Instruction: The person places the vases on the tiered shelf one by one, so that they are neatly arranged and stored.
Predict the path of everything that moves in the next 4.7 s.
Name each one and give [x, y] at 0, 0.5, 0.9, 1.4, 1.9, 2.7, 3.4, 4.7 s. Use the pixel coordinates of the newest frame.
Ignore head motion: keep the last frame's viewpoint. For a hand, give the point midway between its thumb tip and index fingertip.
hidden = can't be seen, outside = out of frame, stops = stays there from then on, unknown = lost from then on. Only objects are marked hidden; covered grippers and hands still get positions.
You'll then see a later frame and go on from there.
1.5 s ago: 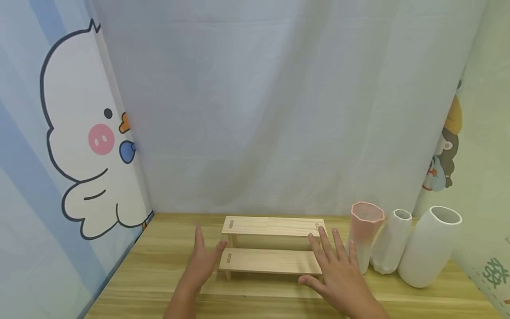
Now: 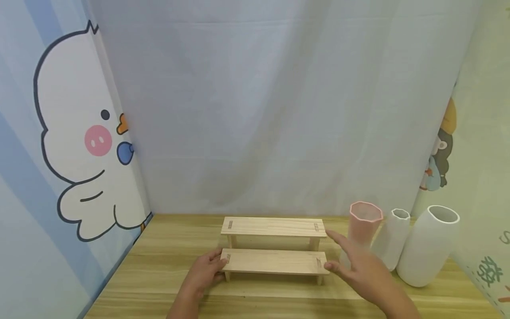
right hand: [317, 241] [374, 221] [431, 212] [448, 213] [435, 205] [424, 203] [422, 207] [427, 214]

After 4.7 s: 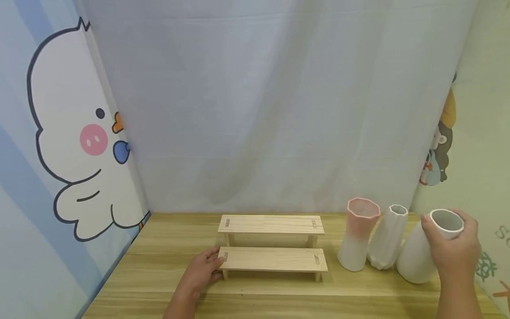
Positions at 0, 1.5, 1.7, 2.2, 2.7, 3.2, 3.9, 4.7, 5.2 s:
large smooth white vase: [423, 247] [426, 251] [416, 251] [390, 252] [370, 257] [345, 260] [307, 254] [272, 235] [261, 230]
right hand: [423, 211] [423, 207] [413, 206] [383, 208] [362, 213] [335, 218] [295, 215] [260, 196] [247, 193]

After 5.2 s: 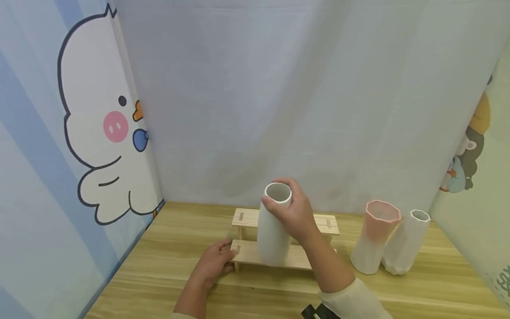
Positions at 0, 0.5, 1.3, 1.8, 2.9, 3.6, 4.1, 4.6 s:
large smooth white vase: [274, 226] [267, 224] [253, 224] stops
right hand: [264, 189] [257, 187] [242, 186] [239, 186] [239, 185] [258, 179] [288, 191] [312, 206]

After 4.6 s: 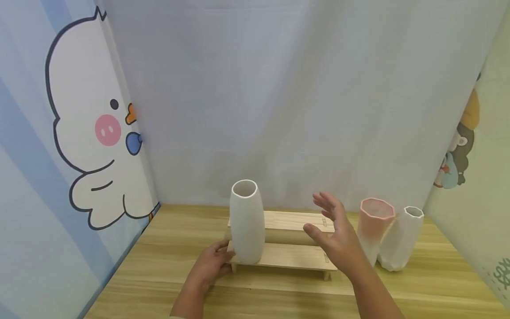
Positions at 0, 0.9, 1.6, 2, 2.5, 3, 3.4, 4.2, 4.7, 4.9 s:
right hand: [306, 205] [368, 196] [398, 194] [409, 194] [407, 197] unknown

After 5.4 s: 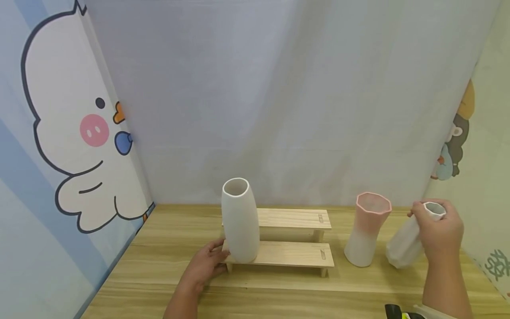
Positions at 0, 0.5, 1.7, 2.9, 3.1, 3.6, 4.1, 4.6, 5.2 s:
small faceted white vase: [410, 237] [414, 239] [400, 239] [360, 239] [353, 240] [338, 238] [327, 237] [322, 238] [316, 239]
right hand: [407, 202] [408, 201] [387, 201] [350, 204] [345, 204] [330, 205] [320, 207] [316, 209] [304, 214]

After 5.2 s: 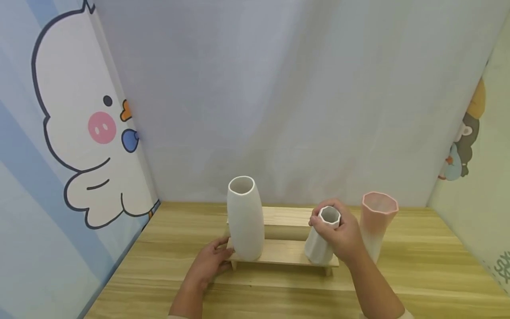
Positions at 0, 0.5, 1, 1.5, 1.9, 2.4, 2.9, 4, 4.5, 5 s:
small faceted white vase: [321, 237] [318, 234] [318, 229] stops
right hand: [309, 213] [301, 207] [305, 197] [304, 193] [304, 194] [303, 194] [302, 193] [324, 186] [348, 187] [379, 184]

